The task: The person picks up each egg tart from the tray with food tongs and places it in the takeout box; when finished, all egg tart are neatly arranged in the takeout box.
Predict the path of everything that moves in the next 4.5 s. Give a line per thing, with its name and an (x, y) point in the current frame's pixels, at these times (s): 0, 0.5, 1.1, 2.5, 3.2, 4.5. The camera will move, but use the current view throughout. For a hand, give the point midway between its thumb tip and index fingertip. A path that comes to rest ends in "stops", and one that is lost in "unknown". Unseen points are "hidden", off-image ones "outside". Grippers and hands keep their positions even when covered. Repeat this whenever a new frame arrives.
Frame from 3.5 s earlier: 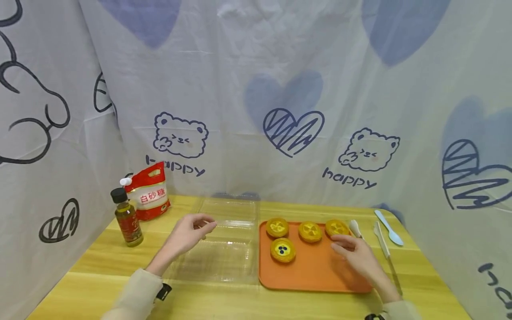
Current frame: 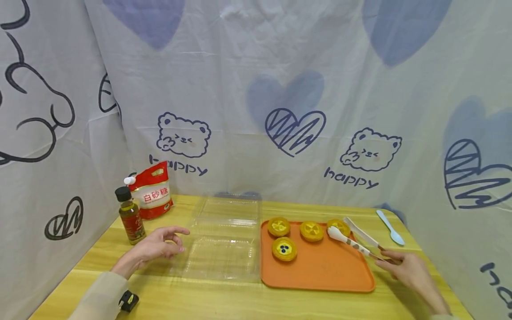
food tongs with white tips: (365, 244) (362, 243) (363, 242) (317, 229) (284, 231) (243, 237)
egg tart with yellow fruit: (338, 228) (338, 228) (339, 226) (292, 211) (256, 216) (218, 229)
right hand: (369, 251) (367, 248) (368, 248) (324, 235) (293, 235) (259, 239)

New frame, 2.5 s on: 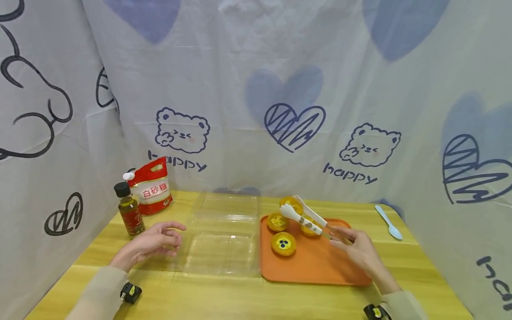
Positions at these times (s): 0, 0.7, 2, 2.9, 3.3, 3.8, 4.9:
food tongs with white tips: (317, 224) (283, 225) (242, 232) (233, 239) (230, 240) (236, 238) (236, 237)
egg tart with yellow fruit: (291, 206) (255, 211) (218, 224) (206, 235) stops
right hand: (323, 230) (292, 230) (259, 234) (246, 235) (243, 235) (250, 233) (251, 233)

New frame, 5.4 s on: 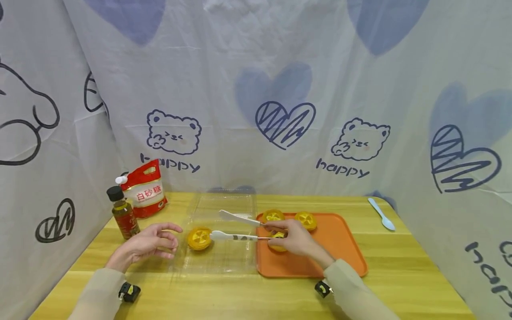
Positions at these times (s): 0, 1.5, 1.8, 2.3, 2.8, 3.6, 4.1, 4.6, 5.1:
food tongs with white tips: (248, 230) (298, 227) (304, 231) (311, 238) (312, 244) (309, 243) (306, 237) (296, 232) (281, 233)
egg tart with blueberries: (278, 243) (278, 243) (278, 243) (278, 243) (278, 243) (274, 240) (271, 232) (261, 225) (247, 226)
right hand: (263, 229) (308, 229) (314, 231) (321, 236) (323, 240) (320, 241) (317, 237) (308, 232) (295, 234)

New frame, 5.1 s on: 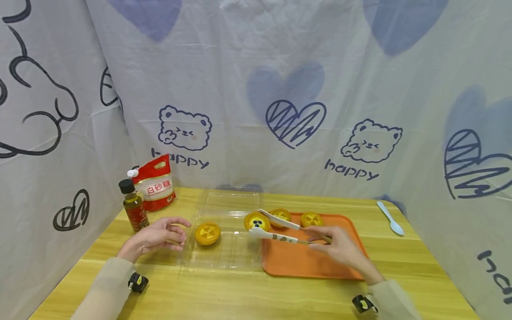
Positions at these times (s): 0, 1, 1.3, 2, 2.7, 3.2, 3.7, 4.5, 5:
food tongs with white tips: (287, 232) (264, 240) (257, 246) (246, 248) (246, 248) (247, 248) (241, 248) (256, 239) (271, 235)
egg tart with blueberries: (257, 223) (234, 238) (228, 247) (220, 252) (219, 253) (215, 255) (210, 255) stops
right hand: (301, 234) (280, 237) (274, 240) (263, 241) (266, 240) (267, 240) (261, 240) (271, 235) (286, 234)

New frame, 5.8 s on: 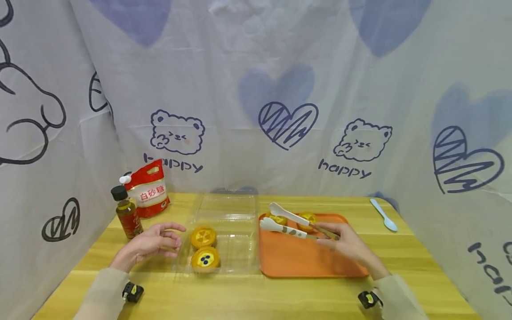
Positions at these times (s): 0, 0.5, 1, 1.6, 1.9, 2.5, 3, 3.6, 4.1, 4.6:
food tongs with white tips: (297, 227) (309, 227) (326, 227) (332, 227) (333, 229) (331, 230) (326, 226) (307, 224) (289, 222) (272, 222)
egg tart with yellow fruit: (307, 222) (307, 222) (307, 222) (307, 222) (307, 222) (308, 221) (301, 213) (279, 213) (261, 211) (243, 215)
right hand: (309, 229) (320, 229) (335, 229) (342, 230) (342, 231) (342, 233) (336, 228) (317, 226) (299, 223) (284, 224)

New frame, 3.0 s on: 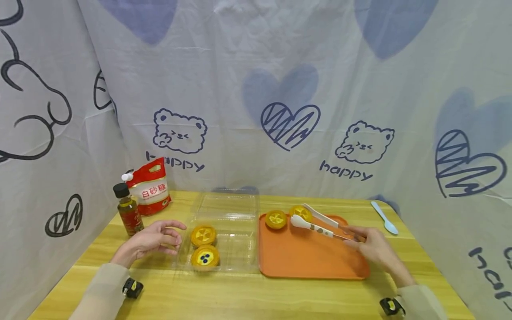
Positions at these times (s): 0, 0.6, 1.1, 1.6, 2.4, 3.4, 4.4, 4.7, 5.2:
food tongs with white tips: (326, 228) (307, 225) (289, 223) (272, 222) (255, 235) (256, 236) (271, 232) (282, 228) (301, 223)
egg tart with yellow fruit: (301, 214) (280, 214) (261, 211) (244, 215) (229, 233) stops
right hand: (336, 230) (317, 228) (299, 224) (284, 224) (270, 232) (270, 232) (286, 232) (294, 229) (309, 225)

